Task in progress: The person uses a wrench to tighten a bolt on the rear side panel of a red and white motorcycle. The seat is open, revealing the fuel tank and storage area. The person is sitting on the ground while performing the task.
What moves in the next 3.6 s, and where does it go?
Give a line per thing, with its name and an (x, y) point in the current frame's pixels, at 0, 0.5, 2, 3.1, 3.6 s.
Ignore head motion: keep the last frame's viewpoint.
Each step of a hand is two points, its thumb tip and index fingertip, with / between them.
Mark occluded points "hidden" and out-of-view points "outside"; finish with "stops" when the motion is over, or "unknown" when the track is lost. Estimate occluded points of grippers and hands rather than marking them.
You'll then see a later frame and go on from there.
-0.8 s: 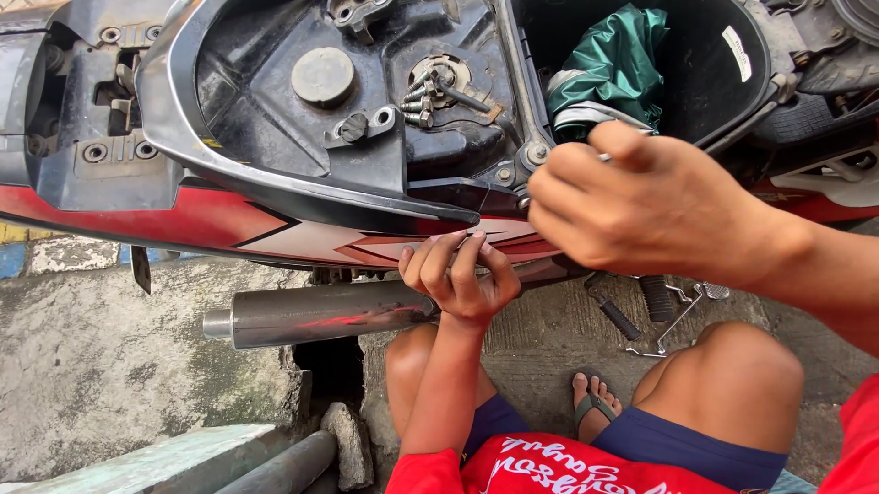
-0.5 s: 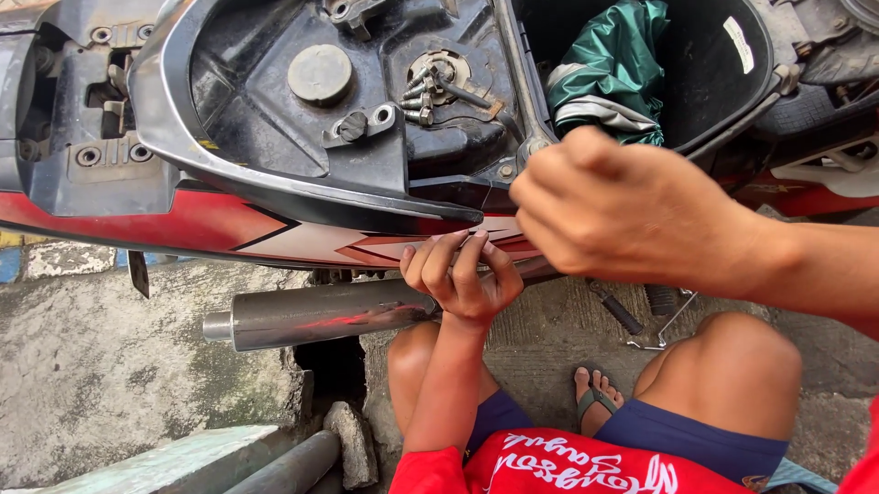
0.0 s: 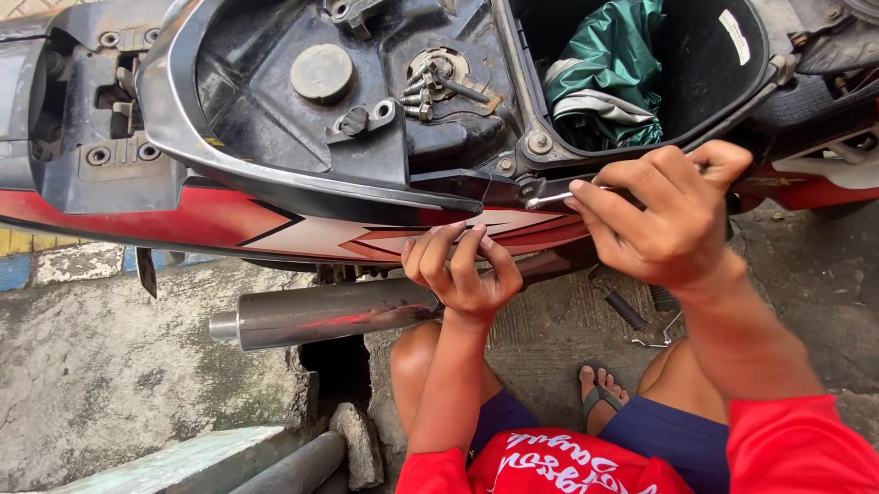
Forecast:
silver metal wrench: (563, 198) hidden hidden (573, 166) (584, 81)
left hand: (478, 240)/(478, 231) (480, 240)/(482, 232) (482, 240)/(480, 232) (485, 242)/(481, 235) (445, 270)/(440, 269)
right hand: (575, 179)/(578, 193) (545, 205)/(562, 205) (540, 206)/(558, 203) (577, 165)/(562, 172) (586, 84)/(590, 53)

